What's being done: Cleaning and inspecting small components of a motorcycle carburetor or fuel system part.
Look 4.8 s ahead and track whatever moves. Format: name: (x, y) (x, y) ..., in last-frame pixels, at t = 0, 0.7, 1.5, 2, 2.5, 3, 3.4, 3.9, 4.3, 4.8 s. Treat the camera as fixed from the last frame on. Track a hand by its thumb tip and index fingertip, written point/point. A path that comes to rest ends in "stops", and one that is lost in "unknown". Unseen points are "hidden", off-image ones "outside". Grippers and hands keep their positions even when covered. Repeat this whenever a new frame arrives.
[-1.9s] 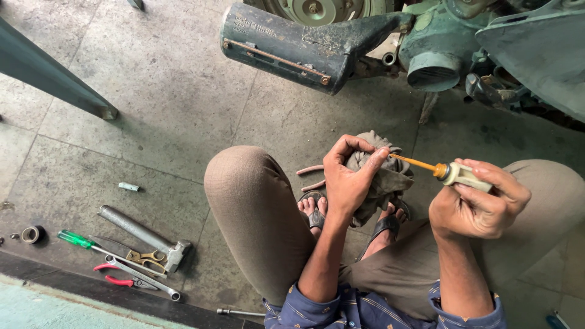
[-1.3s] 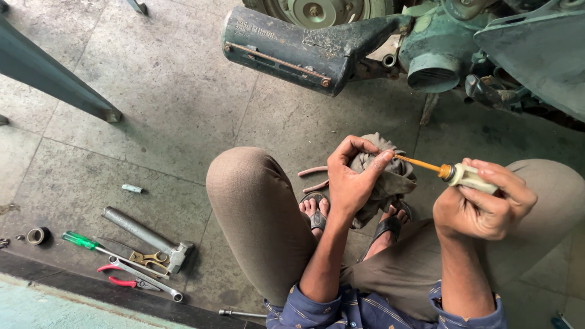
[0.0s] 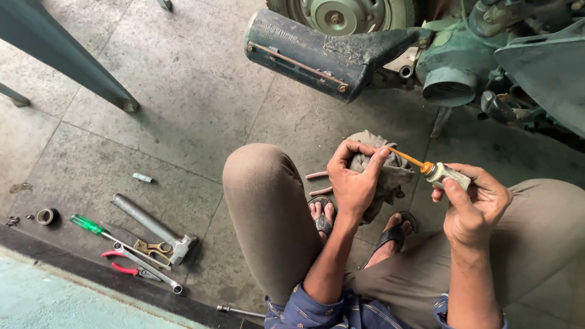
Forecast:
orange oil dipstick with cream cap: (430, 169) (433, 176) (421, 161) (437, 170) (453, 180) (430, 174) (416, 183) (397, 179) (406, 160) (392, 180)
grey-brown cloth rag: (382, 172) (380, 174) (387, 173) (412, 172) (357, 159) (362, 158) (364, 162) (391, 160) (378, 151) (379, 161)
left hand: (386, 150)/(373, 155) (385, 149)/(372, 155) (347, 139)/(361, 132) (409, 160)/(397, 140) (342, 162)/(332, 134) (338, 166)/(347, 162) (325, 148)/(352, 155) (364, 139)/(364, 138) (347, 137)/(353, 129) (368, 140)/(348, 127)
right hand: (451, 180)/(447, 172) (452, 185)/(451, 175) (435, 173)/(428, 165) (410, 186)/(407, 177) (471, 192)/(450, 184) (446, 184)/(431, 177) (427, 191)/(418, 180) (408, 189)/(407, 174) (414, 178)/(421, 158) (402, 202)/(393, 193)

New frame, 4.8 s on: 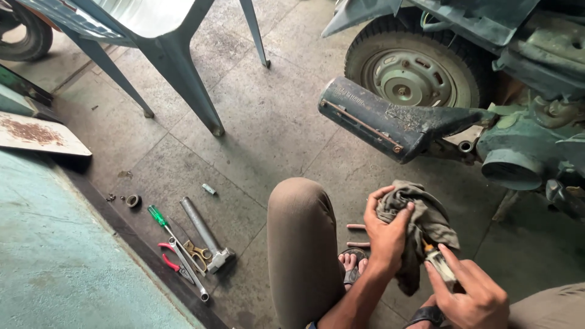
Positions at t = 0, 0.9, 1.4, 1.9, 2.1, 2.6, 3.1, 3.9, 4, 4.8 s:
orange oil dipstick with cream cap: (431, 250) (471, 250) (468, 240) (428, 304) outside outside outside outside outside outside
grey-brown cloth rag: (420, 227) (382, 187) (272, 149) (311, 163) (311, 163) (311, 163) (311, 163) (311, 163) (311, 163) hidden
left hand: (412, 205)/(396, 188) (365, 173)/(354, 155) (288, 137)/(278, 110) (388, 289)/(394, 283) (389, 300)/(397, 302) (392, 298)/(401, 311) (393, 298)/(410, 310) (396, 306)/(406, 309) (398, 313)/(404, 315) (403, 317)/(410, 319)
right hand: (437, 276)/(429, 263) (481, 264)/(479, 255) (481, 255)/(474, 246) (409, 312)/(407, 299) outside/(421, 321) outside outside outside outside outside

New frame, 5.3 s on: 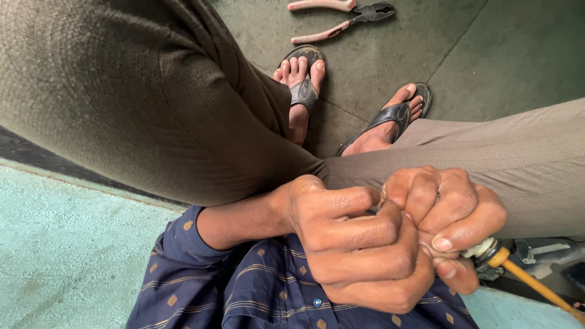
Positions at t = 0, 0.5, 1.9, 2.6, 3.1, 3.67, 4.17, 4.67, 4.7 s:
orange oil dipstick with cream cap: (497, 257) (507, 255) (499, 240) (502, 240) (504, 237) (494, 257) (499, 257) (427, 216) (427, 210)
left hand: (401, 237)/(421, 245) (411, 223)/(432, 241) (460, 250)/(458, 254) (557, 228)/(550, 238) (461, 239)/(464, 248) (391, 230)/(399, 236) (397, 228)/(396, 251) (368, 222)/(376, 209) (365, 220)/(380, 205)
right hand: (436, 263)/(449, 247) (447, 259)/(456, 244) (432, 259)/(450, 228) (441, 249)/(454, 222) (447, 246)/(457, 223) (436, 252)/(466, 227) (444, 253)/(462, 232) (410, 231)/(411, 217) (407, 227)/(409, 212)

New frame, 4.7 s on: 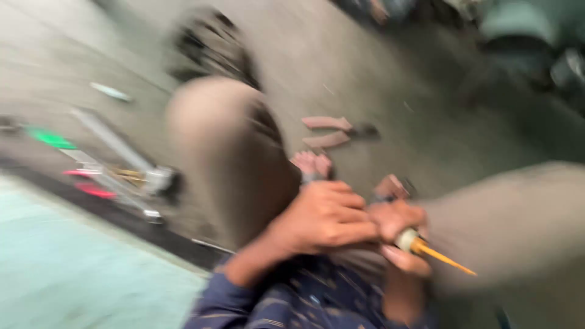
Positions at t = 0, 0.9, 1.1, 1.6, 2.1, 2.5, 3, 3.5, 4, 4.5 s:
orange oil dipstick with cream cap: (416, 245) (500, 164) (470, 131) (504, 35) (392, 43) (260, 79) (269, 84) (409, 105) outside outside
grey-brown cloth rag: (210, 50) (210, 50) (210, 50) (210, 50) (210, 50) (231, 71) (234, 69) (224, 67) (243, 38) (243, 38)
left hand: (367, 242)/(380, 229) (391, 234)/(396, 229) (385, 224)/(387, 219) (378, 228)/(375, 207) (228, 99)/(170, 72) (245, 104)/(215, 70) (231, 101)/(213, 65) (224, 110)/(185, 71) (381, 84)/(393, 45) (345, 77)/(356, 57)
right hand: (399, 258)/(401, 245) (478, 158)/(470, 165) (447, 151)/(457, 129) (490, 60)/(525, 55) (407, 56)/(413, 54) (268, 86)/(270, 77) (278, 92)/(277, 89) (424, 127)/(435, 116) outside outside

